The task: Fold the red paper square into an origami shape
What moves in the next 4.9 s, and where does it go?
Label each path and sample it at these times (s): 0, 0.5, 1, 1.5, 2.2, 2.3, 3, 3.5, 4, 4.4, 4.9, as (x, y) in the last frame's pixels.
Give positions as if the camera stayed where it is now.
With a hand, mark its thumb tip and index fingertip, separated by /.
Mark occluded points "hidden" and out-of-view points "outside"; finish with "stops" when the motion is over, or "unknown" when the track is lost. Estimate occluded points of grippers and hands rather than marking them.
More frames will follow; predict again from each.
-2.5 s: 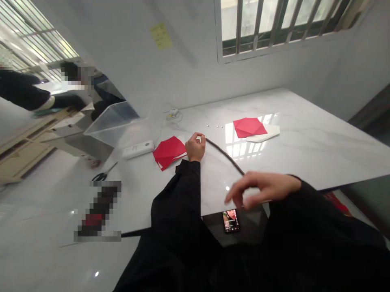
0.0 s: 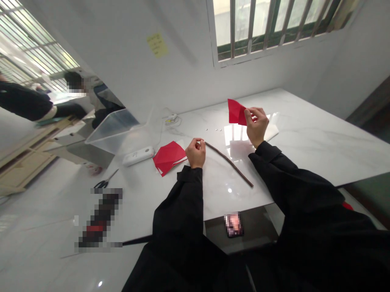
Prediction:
red paper sheet: (239, 114) (220, 135) (214, 140) (214, 142) (213, 141) (213, 142) (210, 138) (212, 139) (213, 142) (215, 141) (217, 142)
left hand: (202, 141)/(204, 143) (202, 134)/(210, 135) (209, 139)/(206, 134) (208, 141)/(199, 131) (207, 140)/(200, 129) (208, 140)/(203, 129) (205, 141)/(203, 134) (209, 142)/(204, 134) (212, 141)/(210, 133) (193, 133)/(210, 130) (207, 136)/(212, 135)
right hand: (249, 110)/(245, 111) (225, 127)/(224, 132) (225, 126)/(222, 133) (223, 131)/(221, 130) (222, 135)/(221, 139) (222, 134)/(221, 139) (227, 125)/(219, 134) (228, 125)/(222, 135) (218, 139)/(217, 136) stops

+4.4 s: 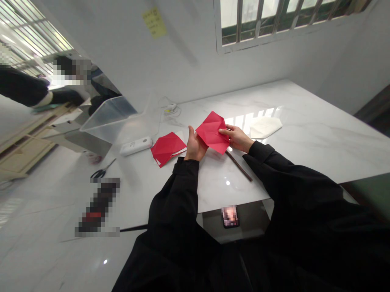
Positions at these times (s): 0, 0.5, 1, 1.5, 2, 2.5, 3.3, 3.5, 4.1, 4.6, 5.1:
red paper sheet: (214, 132) (216, 133) (214, 135) (214, 136) (215, 136) (214, 137) (215, 136) (216, 136) (218, 133) (219, 131) (222, 130)
left hand: (191, 123)/(210, 121) (206, 128)/(211, 126) (212, 133)/(210, 128) (214, 135)/(211, 130) (215, 135)/(211, 130) (215, 135)/(211, 130) (208, 130)/(208, 132) (207, 130)/(207, 134) (209, 130)/(206, 136) (215, 134)/(210, 136) (214, 138)/(210, 125)

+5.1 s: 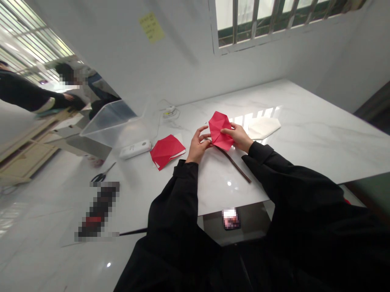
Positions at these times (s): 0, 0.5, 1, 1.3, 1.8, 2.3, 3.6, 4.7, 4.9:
red paper sheet: (220, 131) (221, 131) (220, 128) (218, 130) (217, 133) (215, 133) (214, 133) (212, 136) (212, 136)
left hand: (213, 140)/(208, 127) (220, 145)/(215, 140) (220, 141)/(215, 141) (221, 141)/(215, 141) (219, 139)/(210, 130) (219, 139)/(214, 132) (216, 139)/(214, 137) (204, 131)/(205, 135) (203, 132)/(203, 133)
right hand: (221, 131)/(222, 126) (221, 132)/(222, 128) (221, 132)/(219, 129) (219, 134)/(217, 131) (217, 136)/(216, 132) (216, 136)/(215, 133) (215, 133)/(214, 135) (214, 139)/(216, 142) (214, 140)/(216, 142)

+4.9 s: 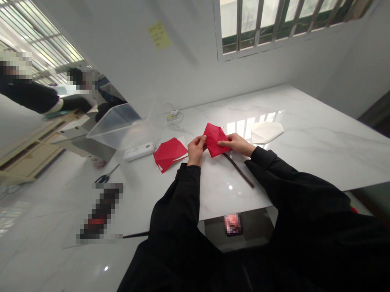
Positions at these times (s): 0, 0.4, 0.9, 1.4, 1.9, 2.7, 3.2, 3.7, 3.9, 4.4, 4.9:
red paper sheet: (216, 140) (215, 147) (216, 147) (217, 147) (216, 144) stops
left hand: (207, 135)/(206, 137) (211, 139)/(209, 134) (213, 141)/(211, 136) (215, 143)/(213, 142) (216, 142)/(212, 133) (217, 143)/(213, 136) stops

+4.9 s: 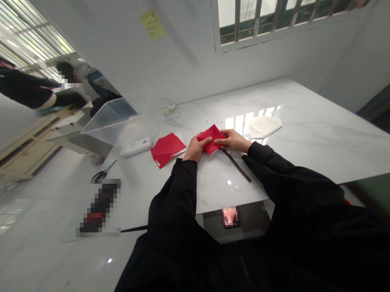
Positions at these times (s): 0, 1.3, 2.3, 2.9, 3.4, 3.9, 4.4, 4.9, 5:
left hand: (213, 138)/(210, 134) (213, 138)/(211, 134) (220, 143)/(211, 127) (218, 137)/(216, 135) stops
right hand: (214, 142)/(213, 138) (213, 139)/(214, 140) (215, 134)/(215, 135) stops

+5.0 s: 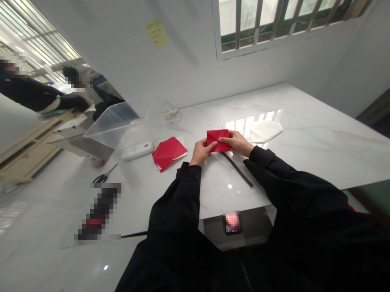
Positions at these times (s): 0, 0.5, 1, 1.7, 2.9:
right hand: (218, 140)/(218, 136) (218, 139)/(218, 136) (220, 130)/(221, 135) (219, 134)/(219, 137) (222, 128)/(223, 134)

